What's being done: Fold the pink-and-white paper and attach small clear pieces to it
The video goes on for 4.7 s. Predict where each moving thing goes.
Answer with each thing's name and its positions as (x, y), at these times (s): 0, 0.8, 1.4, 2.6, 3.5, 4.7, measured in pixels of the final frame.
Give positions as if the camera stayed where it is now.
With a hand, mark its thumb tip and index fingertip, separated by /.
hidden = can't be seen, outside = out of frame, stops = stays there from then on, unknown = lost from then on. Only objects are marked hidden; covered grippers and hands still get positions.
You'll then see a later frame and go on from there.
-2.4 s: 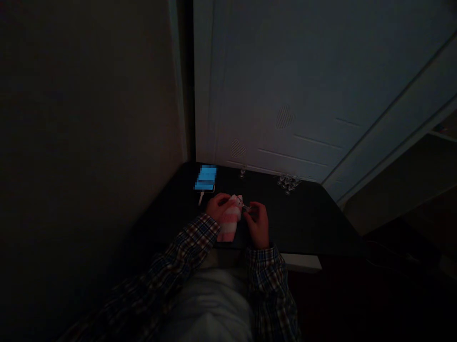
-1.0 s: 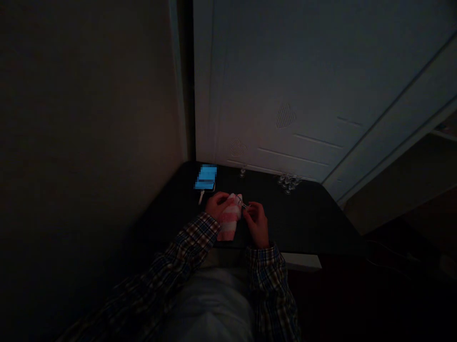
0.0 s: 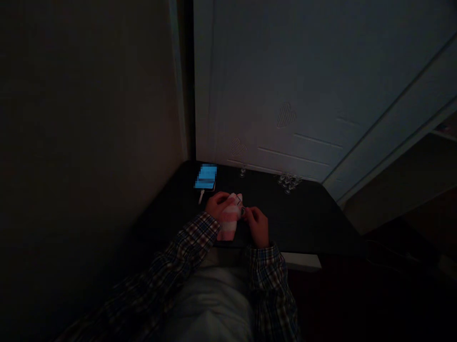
right hand: (248, 210)/(245, 214) (247, 211)/(249, 206) (248, 210)/(248, 205) (250, 210)/(250, 209) (252, 209)/(247, 209) (246, 212)/(248, 202)

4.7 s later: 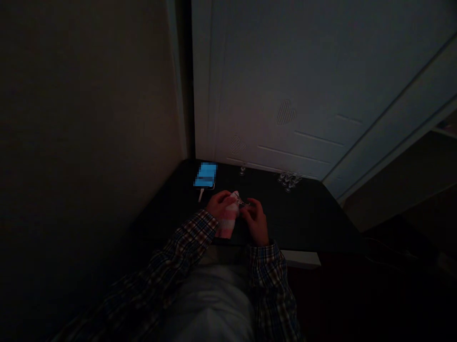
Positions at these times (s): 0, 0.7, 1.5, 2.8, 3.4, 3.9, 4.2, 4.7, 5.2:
small clear stemmed glass: (242, 204) (242, 206) (241, 204) (242, 205) (243, 209) (240, 206) (241, 208) (245, 208) (283, 200)
right hand: (245, 210)/(248, 201) (251, 207)/(245, 210) (247, 209)/(249, 200) (250, 208)/(249, 204) (253, 207)/(246, 216) (243, 212)/(243, 204) (242, 213)/(243, 209) (245, 211)/(244, 212) (280, 204)/(280, 204)

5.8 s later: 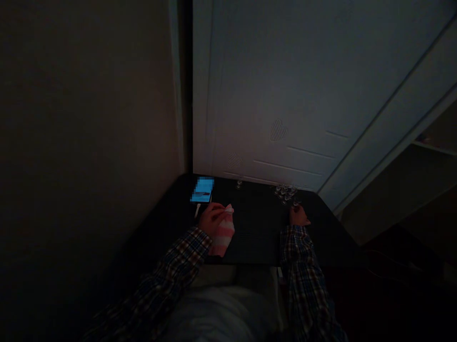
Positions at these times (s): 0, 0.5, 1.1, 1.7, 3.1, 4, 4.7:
small clear stemmed glass: (239, 183) (239, 183) (239, 183) (239, 183) (241, 184) (244, 177) (242, 206)
left hand: (227, 214)/(230, 214) (227, 215)/(230, 213) (227, 215)/(229, 215) (221, 209)/(223, 210) stops
right hand: (293, 209)/(295, 207) (293, 212)/(293, 204) (293, 211)/(291, 204) (247, 198)/(241, 190) (248, 195)/(242, 186) (253, 184)/(244, 180) (251, 202)/(248, 214)

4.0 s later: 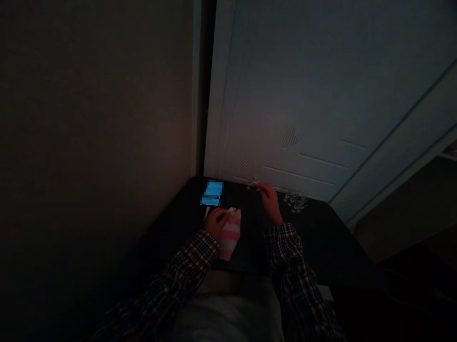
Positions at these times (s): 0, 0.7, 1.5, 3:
small clear stemmed glass: (256, 182) (254, 213) (246, 219) (247, 222)
right hand: (264, 191)/(255, 185) (261, 208)/(258, 220) (247, 219)/(247, 217) (254, 218)/(248, 221)

